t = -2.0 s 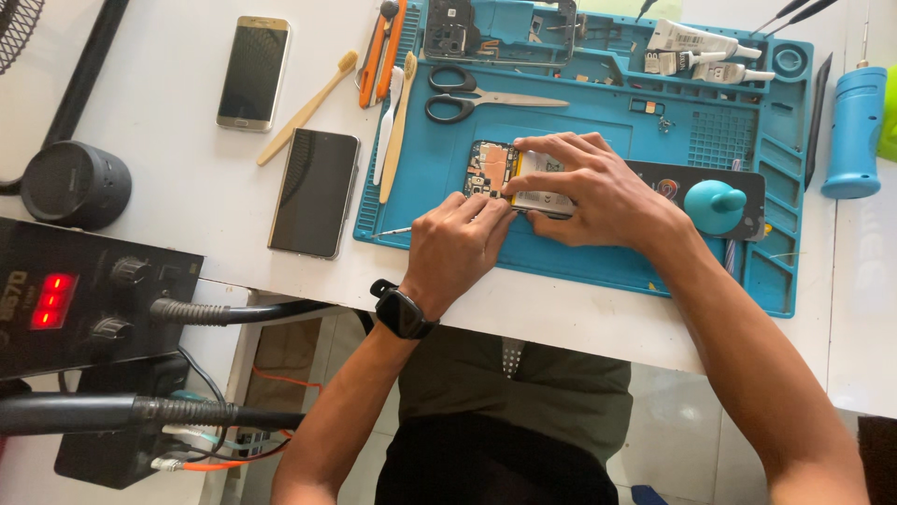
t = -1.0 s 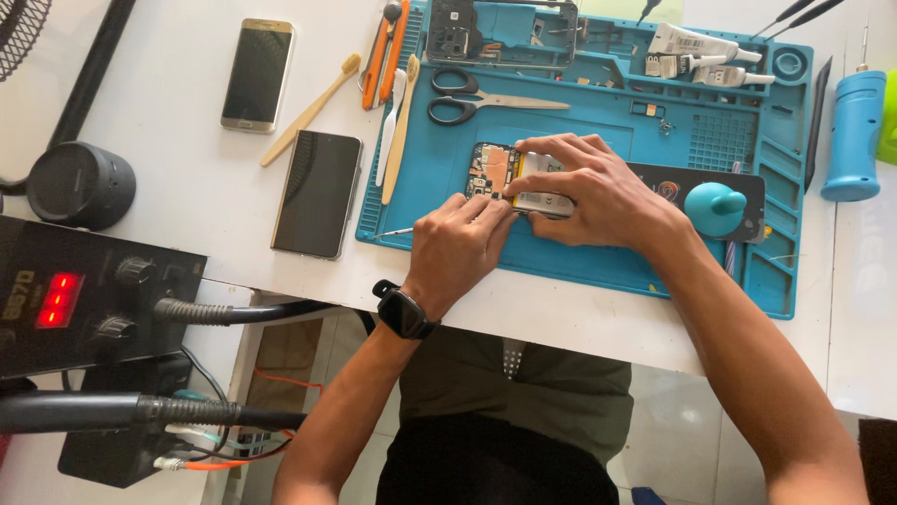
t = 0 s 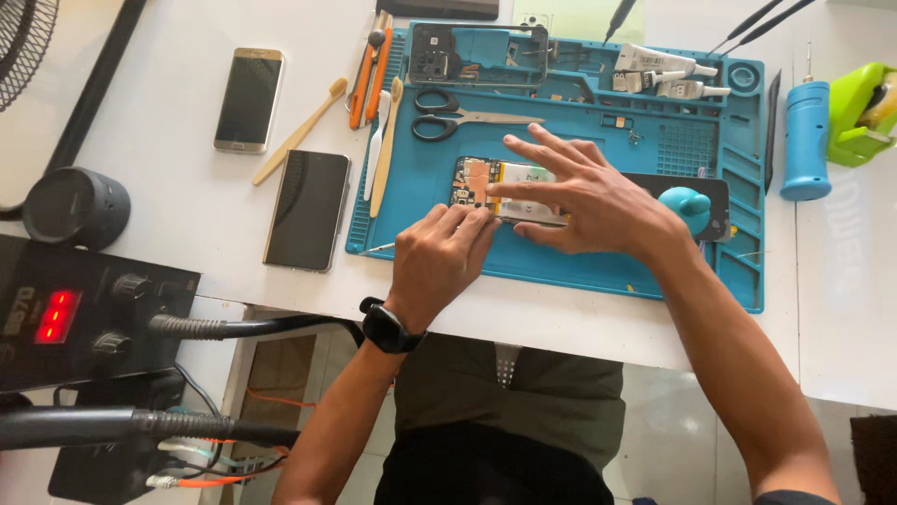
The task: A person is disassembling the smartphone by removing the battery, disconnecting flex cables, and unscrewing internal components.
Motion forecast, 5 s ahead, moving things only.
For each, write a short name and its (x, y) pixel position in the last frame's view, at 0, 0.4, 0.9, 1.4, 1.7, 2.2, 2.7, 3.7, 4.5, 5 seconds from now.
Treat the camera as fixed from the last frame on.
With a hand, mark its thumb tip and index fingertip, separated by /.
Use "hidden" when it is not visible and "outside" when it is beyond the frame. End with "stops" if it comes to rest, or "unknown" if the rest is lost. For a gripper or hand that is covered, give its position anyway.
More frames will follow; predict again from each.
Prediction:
thin metal pry tool: (432, 236) (523, 236) (563, 188) (473, 174) (415, 209) (411, 238) (424, 235) (414, 223) (426, 194) (426, 197)
teal rubber suction cup: (684, 210) (685, 210) (730, 179) (681, 190) (673, 197) stops
left hand: (494, 222)/(490, 216) (557, 228)/(579, 212) (602, 189)/(609, 195) (528, 157)/(530, 146) (473, 187)/(465, 166) (460, 224)/(470, 200) (473, 222)/(491, 199) (458, 208)/(468, 180) (455, 179)/(466, 165) (467, 180)/(468, 181)
right hand: (520, 231)/(490, 197) (688, 221)/(689, 162) (731, 186)/(735, 166) (679, 198)/(690, 169) (665, 216)/(675, 172) (611, 249)/(610, 170) (562, 188)/(537, 180) (528, 173)/(504, 180) (532, 160)/(507, 164) (533, 169)/(512, 166)

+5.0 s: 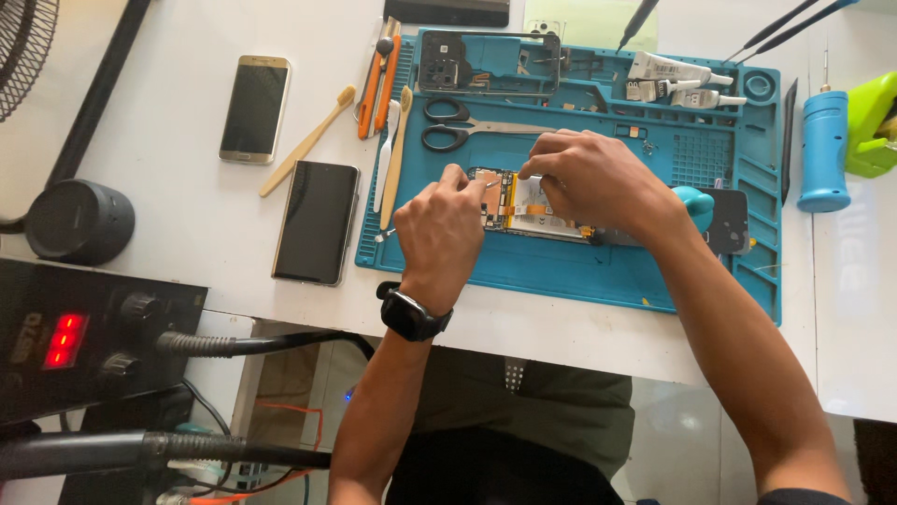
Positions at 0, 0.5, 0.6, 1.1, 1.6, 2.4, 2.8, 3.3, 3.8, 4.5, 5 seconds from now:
thin metal pry tool: (439, 209) (457, 196) (460, 190) (432, 200) (444, 154) (438, 161) (437, 162) (442, 161) stops
left hand: (482, 192)/(481, 193) (495, 191)/(489, 196) (495, 192)/(491, 197) (471, 192)/(482, 186) (487, 170)/(478, 139) (488, 174)/(486, 149) stops
right hand: (548, 181)/(526, 178) (539, 184)/(522, 185) (537, 185)/(521, 184) (539, 178)/(523, 176) (513, 186)/(507, 176) (517, 186)/(507, 186) (521, 183)/(507, 185) (521, 187)/(506, 189) (499, 208)/(507, 193) (497, 192)/(515, 193) (497, 207)/(510, 192)

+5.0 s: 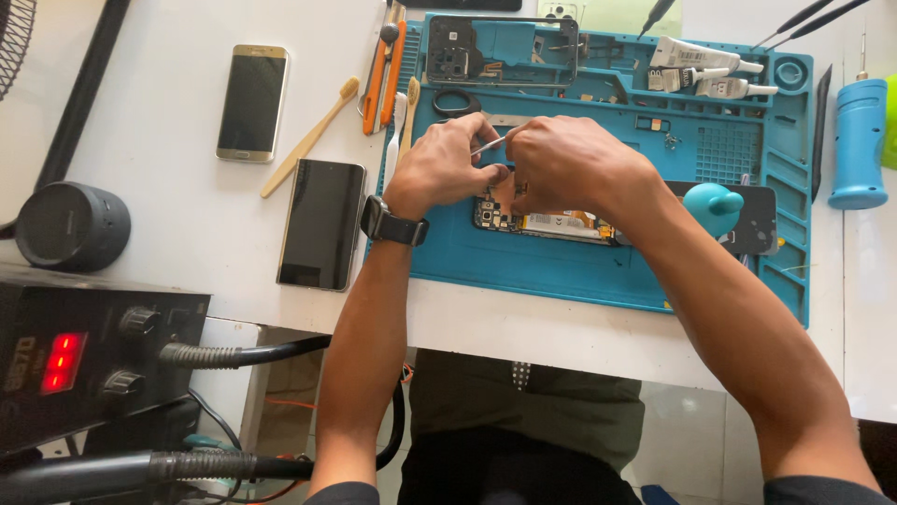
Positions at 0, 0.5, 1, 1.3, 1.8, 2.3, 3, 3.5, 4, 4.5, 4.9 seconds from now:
thin metal pry tool: (454, 161) (432, 154) (424, 249) (429, 249) (454, 256) stops
left hand: (502, 172)/(500, 145) (469, 130)/(466, 129) (484, 239)/(487, 226) (491, 243)/(490, 235) (514, 241)/(508, 242) stops

